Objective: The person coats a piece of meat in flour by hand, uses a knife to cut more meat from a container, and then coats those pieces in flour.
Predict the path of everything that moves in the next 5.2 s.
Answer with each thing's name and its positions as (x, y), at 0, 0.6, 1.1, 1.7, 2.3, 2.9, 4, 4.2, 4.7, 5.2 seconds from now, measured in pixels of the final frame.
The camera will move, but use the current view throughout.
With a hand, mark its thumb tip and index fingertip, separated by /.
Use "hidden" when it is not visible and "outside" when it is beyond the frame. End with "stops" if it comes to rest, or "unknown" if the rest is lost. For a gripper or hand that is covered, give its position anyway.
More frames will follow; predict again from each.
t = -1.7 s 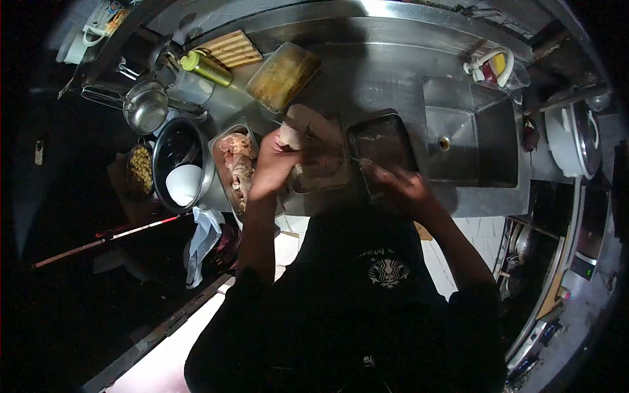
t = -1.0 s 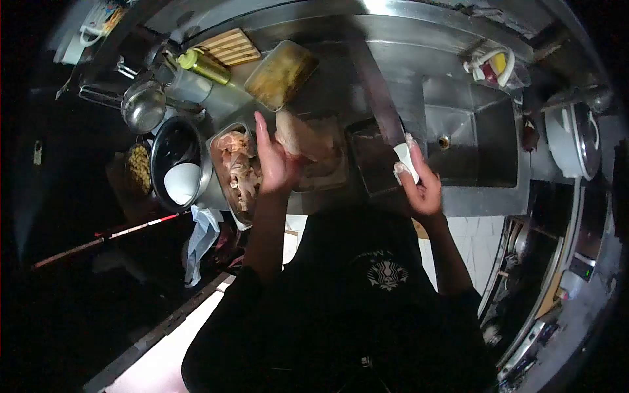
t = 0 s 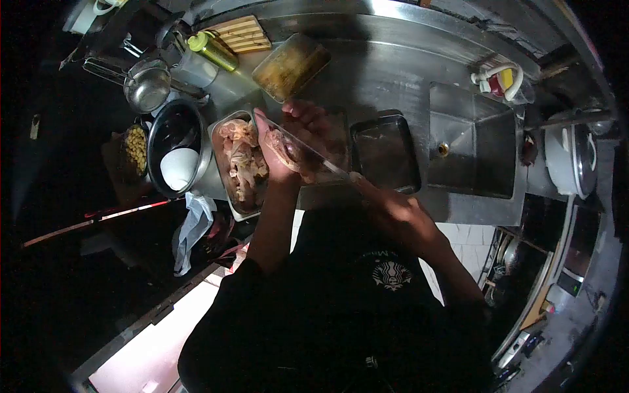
large knife with white handle: (314, 152) (423, 131) (396, 132) (386, 131) (394, 142) (371, 137) (281, 128) (274, 121) (284, 101) (293, 98)
raw chicken piece: (293, 150) (325, 154) stops
raw chicken piece: hidden hidden hidden hidden (237, 135) (231, 153) (276, 119) (282, 119) (283, 120) (289, 119)
left hand: (256, 108)/(285, 113) (306, 134)/(320, 136) (324, 108)/(324, 106) (240, 157)/(230, 150) (242, 142)/(238, 138) (208, 157)/(224, 144) (247, 116)/(263, 100) (253, 117)/(271, 102) (258, 113)/(277, 100) (277, 118)/(279, 107)
right hand: (371, 214)/(363, 179) (432, 179)/(440, 157) (409, 181)/(414, 155) (405, 177)/(408, 152) (413, 194)/(415, 172) (393, 186)/(394, 159) (332, 179)/(318, 153) (325, 172)/(311, 145) (325, 159)/(317, 127) (334, 159)/(329, 127)

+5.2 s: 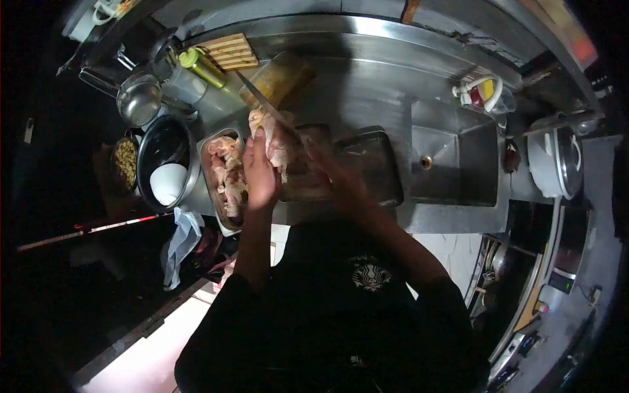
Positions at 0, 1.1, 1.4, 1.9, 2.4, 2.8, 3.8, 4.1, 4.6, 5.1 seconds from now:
large knife with white handle: (279, 118) (286, 111) (305, 137) (366, 128) (390, 148) (378, 148) (358, 149) (361, 149) (358, 146) (367, 145)
raw chicken piece: (275, 138) (287, 141) (289, 142) (272, 146) (314, 169) (302, 148) stops
left hand: (264, 137)/(266, 126) (271, 133)/(282, 120) (267, 131)/(281, 127) (257, 138)/(270, 132) (314, 167)/(310, 160) (268, 122)/(269, 113) (219, 149)/(218, 144) (211, 150)/(206, 149) (217, 170)/(211, 161) (226, 150)/(227, 139)
right hand: (317, 175)/(312, 146) (325, 178)/(323, 149) (339, 197)/(334, 170) (374, 188)/(384, 169) (393, 199)/(400, 179) (383, 200)/(388, 178) (373, 199)/(378, 175) (375, 198)/(380, 176) (373, 196)/(378, 172) (381, 195)/(387, 175)

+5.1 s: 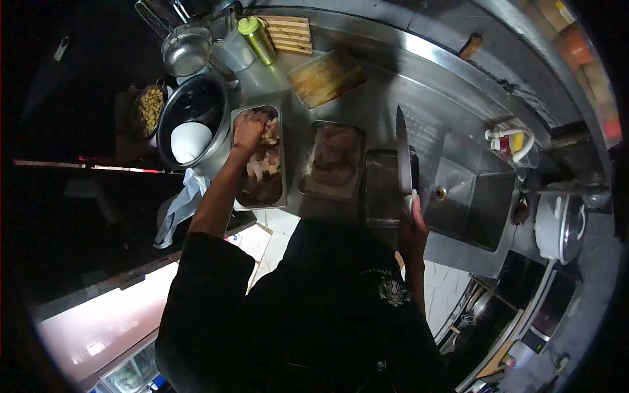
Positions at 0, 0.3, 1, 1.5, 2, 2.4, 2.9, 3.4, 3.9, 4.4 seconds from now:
large knife with white handle: (404, 161) (416, 168) (380, 157) (342, 146) (367, 135) (381, 143) (369, 145) (369, 137) (358, 129) (359, 127)
raw chicken piece: (255, 122) (251, 120) (248, 155) (311, 152) (341, 162) (353, 158) (345, 162) (347, 158) (339, 146) (340, 143)
left hand: (261, 126)/(265, 115) (249, 128)/(248, 122) (216, 136)/(242, 126) (291, 140)/(314, 132) (319, 135)/(343, 136) (342, 146)/(356, 142) (330, 141)/(344, 143) (335, 137)/(346, 144) (317, 118)/(334, 126) (323, 115)/(340, 128)
right hand: (404, 212)/(414, 195) (408, 216)/(421, 200) (393, 208)/(399, 186) (369, 208)/(373, 180) (375, 209)/(389, 183) (391, 204)/(399, 175) (381, 205)/(386, 171) (382, 205)/(388, 174) (376, 205)/(389, 173) (369, 200)/(383, 167)

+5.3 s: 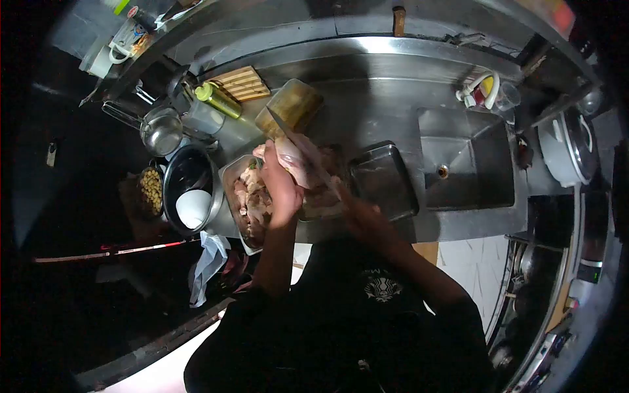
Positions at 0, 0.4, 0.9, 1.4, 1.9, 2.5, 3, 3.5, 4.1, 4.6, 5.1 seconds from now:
large knife with white handle: (310, 157) (309, 144) (314, 155) (318, 163) (324, 171) (325, 176) (329, 180) (342, 175) (479, 99) (449, 24) (410, 24)
raw chicken piece: (295, 160) (292, 165) (305, 175) (313, 177) (327, 184) (318, 182) (316, 179) (339, 177) (355, 186) (340, 236) (334, 243)
left hand: (267, 143)/(285, 142) (267, 138)/(290, 134) (278, 146)/(307, 155) (283, 149)/(313, 149) (300, 162)/(327, 161) (296, 163)/(313, 163) (297, 158)/(322, 155) (322, 151)/(345, 151) (341, 165)/(362, 170) (321, 225)/(332, 223) (313, 235)/(323, 227)
right hand: (345, 213)/(338, 182) (343, 210)/(332, 176) (360, 210)/(354, 181) (372, 217)/(361, 193) (374, 220)/(362, 196) (377, 224)/(365, 205) (377, 226)/(364, 203) (390, 228)/(381, 206) (507, 140)/(510, 124) (465, 23)/(460, 15) (422, 15)/(409, 5)

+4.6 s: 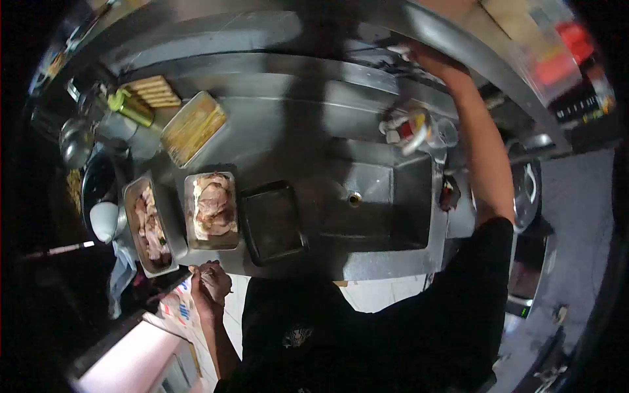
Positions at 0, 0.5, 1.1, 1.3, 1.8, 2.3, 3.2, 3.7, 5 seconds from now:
large knife with white handle: (388, 49) (337, 45) (340, 50) (340, 50) (340, 50) (340, 50) (340, 50) hidden hidden
raw chicken piece: (215, 280) (219, 286) (217, 267) (215, 248) (225, 234) (165, 229) (183, 135) (193, 120) (195, 128)
left hand: (197, 269)/(208, 266) (191, 276)/(201, 268) (202, 269)/(209, 263) (202, 253)/(207, 251) (199, 237)/(208, 234) (155, 242)/(152, 226) (176, 125)/(178, 130) (180, 155)/(183, 145) (167, 135)/(169, 132)
right hand: (408, 51)/(405, 41) (352, 36)/(341, 23) (317, 137)/(308, 120) (296, 224)/(295, 213) (238, 257)/(244, 246) (221, 225)/(221, 213) (206, 191)/(208, 181) (205, 190)/(205, 181) (201, 186)/(204, 180)

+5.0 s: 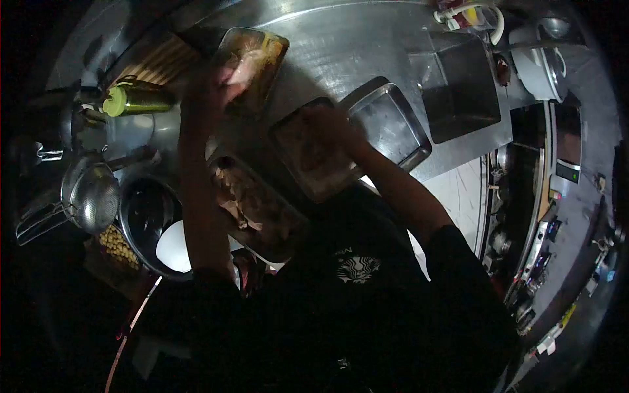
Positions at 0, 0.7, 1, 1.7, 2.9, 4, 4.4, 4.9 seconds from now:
raw chicken piece: (316, 124) (315, 130) (320, 124) (286, 79) hidden hidden hidden hidden
metal tray of flour: (316, 149) (316, 149) (316, 149) (316, 149) (361, 161) (375, 179) (372, 177) (369, 175)
left hand: (236, 82)/(233, 79) (237, 85)/(237, 79) (241, 101)/(243, 94) (269, 140)/(267, 131) (342, 198)/(326, 195) (401, 212)/(399, 210) (402, 208)/(404, 207) (400, 204)/(401, 204)
right hand: (305, 125)/(302, 117) (308, 133)/(306, 123) (308, 130)/(314, 122) (279, 80)/(277, 65) (423, 126)/(423, 112) (393, 158)/(385, 154) (382, 156)/(377, 152) (377, 150)/(372, 146)

